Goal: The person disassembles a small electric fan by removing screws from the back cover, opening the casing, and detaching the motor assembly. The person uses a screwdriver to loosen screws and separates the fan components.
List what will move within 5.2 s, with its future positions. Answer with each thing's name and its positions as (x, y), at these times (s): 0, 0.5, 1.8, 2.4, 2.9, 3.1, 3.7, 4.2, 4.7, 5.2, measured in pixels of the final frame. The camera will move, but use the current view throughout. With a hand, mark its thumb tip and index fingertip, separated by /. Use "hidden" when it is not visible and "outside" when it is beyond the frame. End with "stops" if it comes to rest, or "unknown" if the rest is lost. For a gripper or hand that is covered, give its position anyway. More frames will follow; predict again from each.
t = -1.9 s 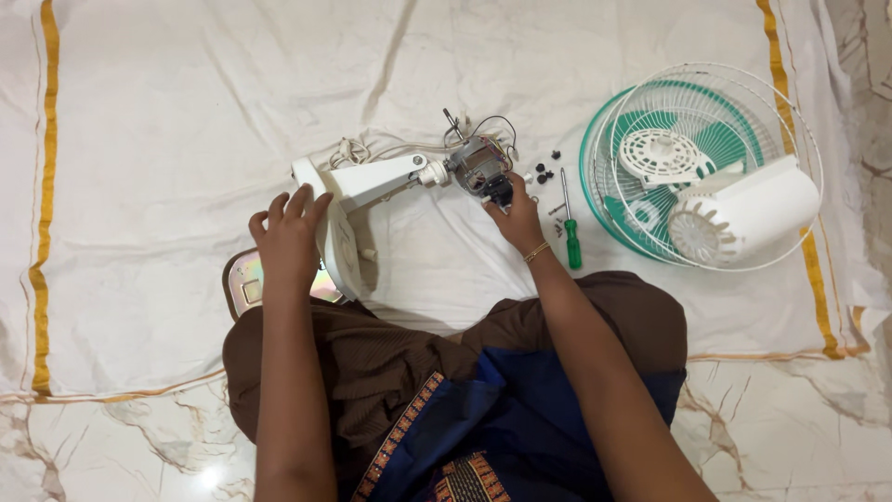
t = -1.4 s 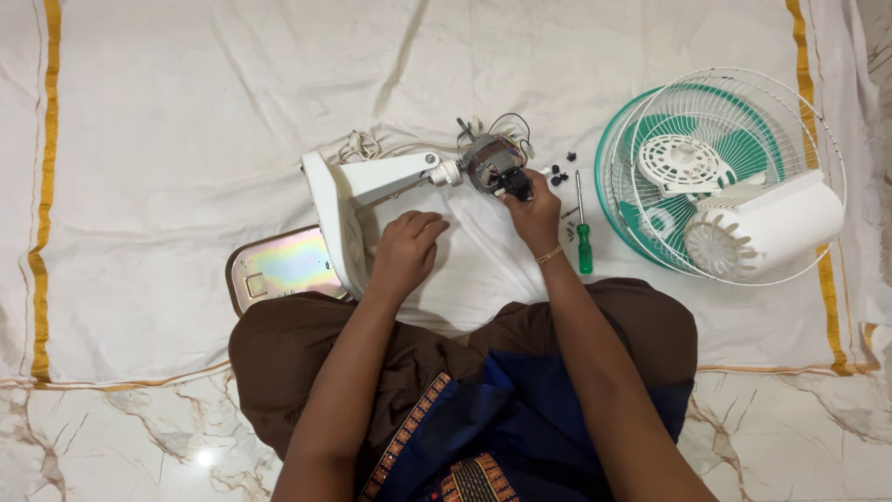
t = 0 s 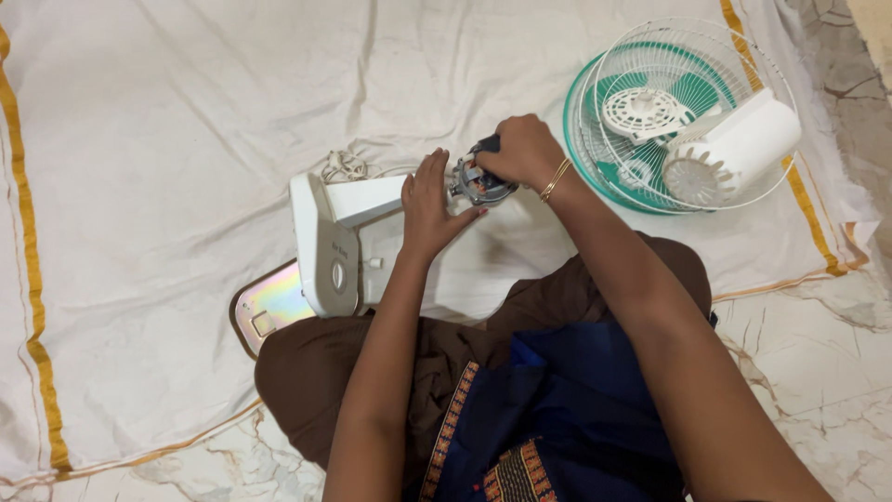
white fan stand with exposed motor: (382, 198) (380, 203) (379, 204) (372, 200) (370, 200) (369, 199) (372, 203) (375, 207) (367, 212) (375, 215)
green-handled screwdriver: (571, 205) (571, 205) (626, 162) (679, 78) (598, 86) (576, 89) (575, 131) (613, 202) (547, 224) (512, 226)
left hand: (486, 213)/(444, 151) (489, 206)/(456, 153) (486, 206)/(451, 160) (488, 205)/(444, 158) (484, 203)/(447, 160) (484, 204)/(447, 161) (491, 217)/(448, 160) (488, 227)/(455, 168) (476, 251)/(456, 187) (476, 256)/(458, 193)
right hand: (479, 159)/(505, 150) (533, 172)/(540, 155) (569, 181)/(566, 167) (607, 102)/(609, 102) (580, 142)/(568, 145) (567, 142)/(557, 147) (574, 178)/(567, 174) (658, 201)/(636, 204) (572, 229)/(571, 225) (535, 219)/(542, 228)

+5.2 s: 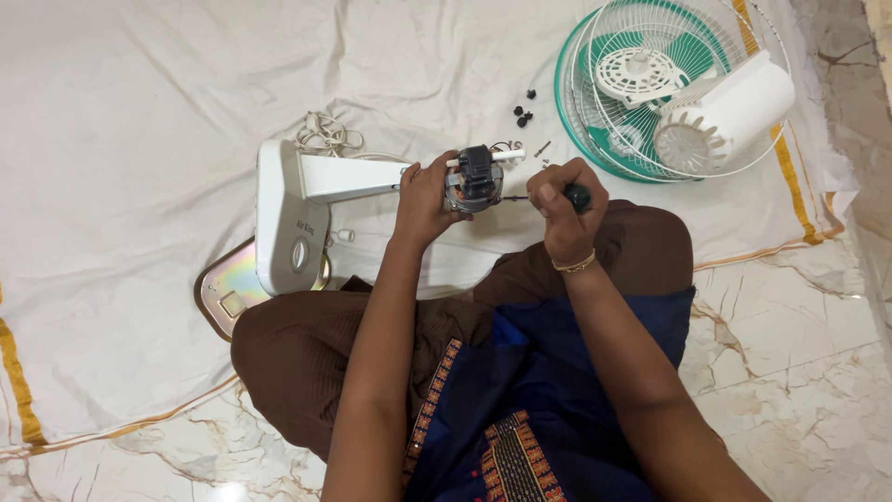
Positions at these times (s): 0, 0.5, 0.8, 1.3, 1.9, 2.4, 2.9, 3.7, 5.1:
green-handled screwdriver: (546, 197) (548, 191) (542, 188) (525, 188) (526, 194) (525, 179) (535, 181) (533, 194) (534, 183)
right hand: (546, 183)/(552, 194) (545, 172)/(551, 189) (530, 170)/(543, 179) (508, 196)/(530, 195) (498, 183)/(526, 163) (508, 165)/(515, 175) (537, 163)/(536, 165) (540, 170)/(545, 180) (554, 152)/(550, 157)

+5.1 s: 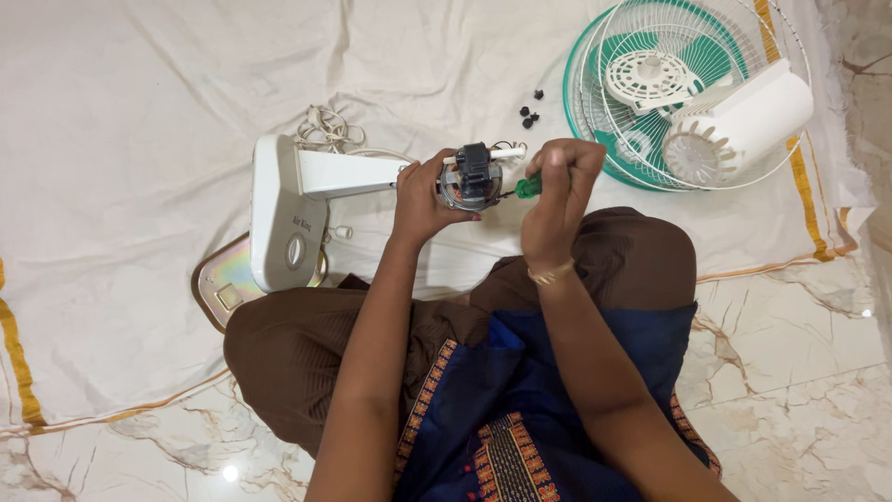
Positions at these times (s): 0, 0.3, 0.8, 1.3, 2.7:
right hand: (557, 154)/(552, 160) (557, 144)/(546, 160) (556, 161)/(548, 181) (567, 162)/(558, 191) (557, 161)/(542, 176)

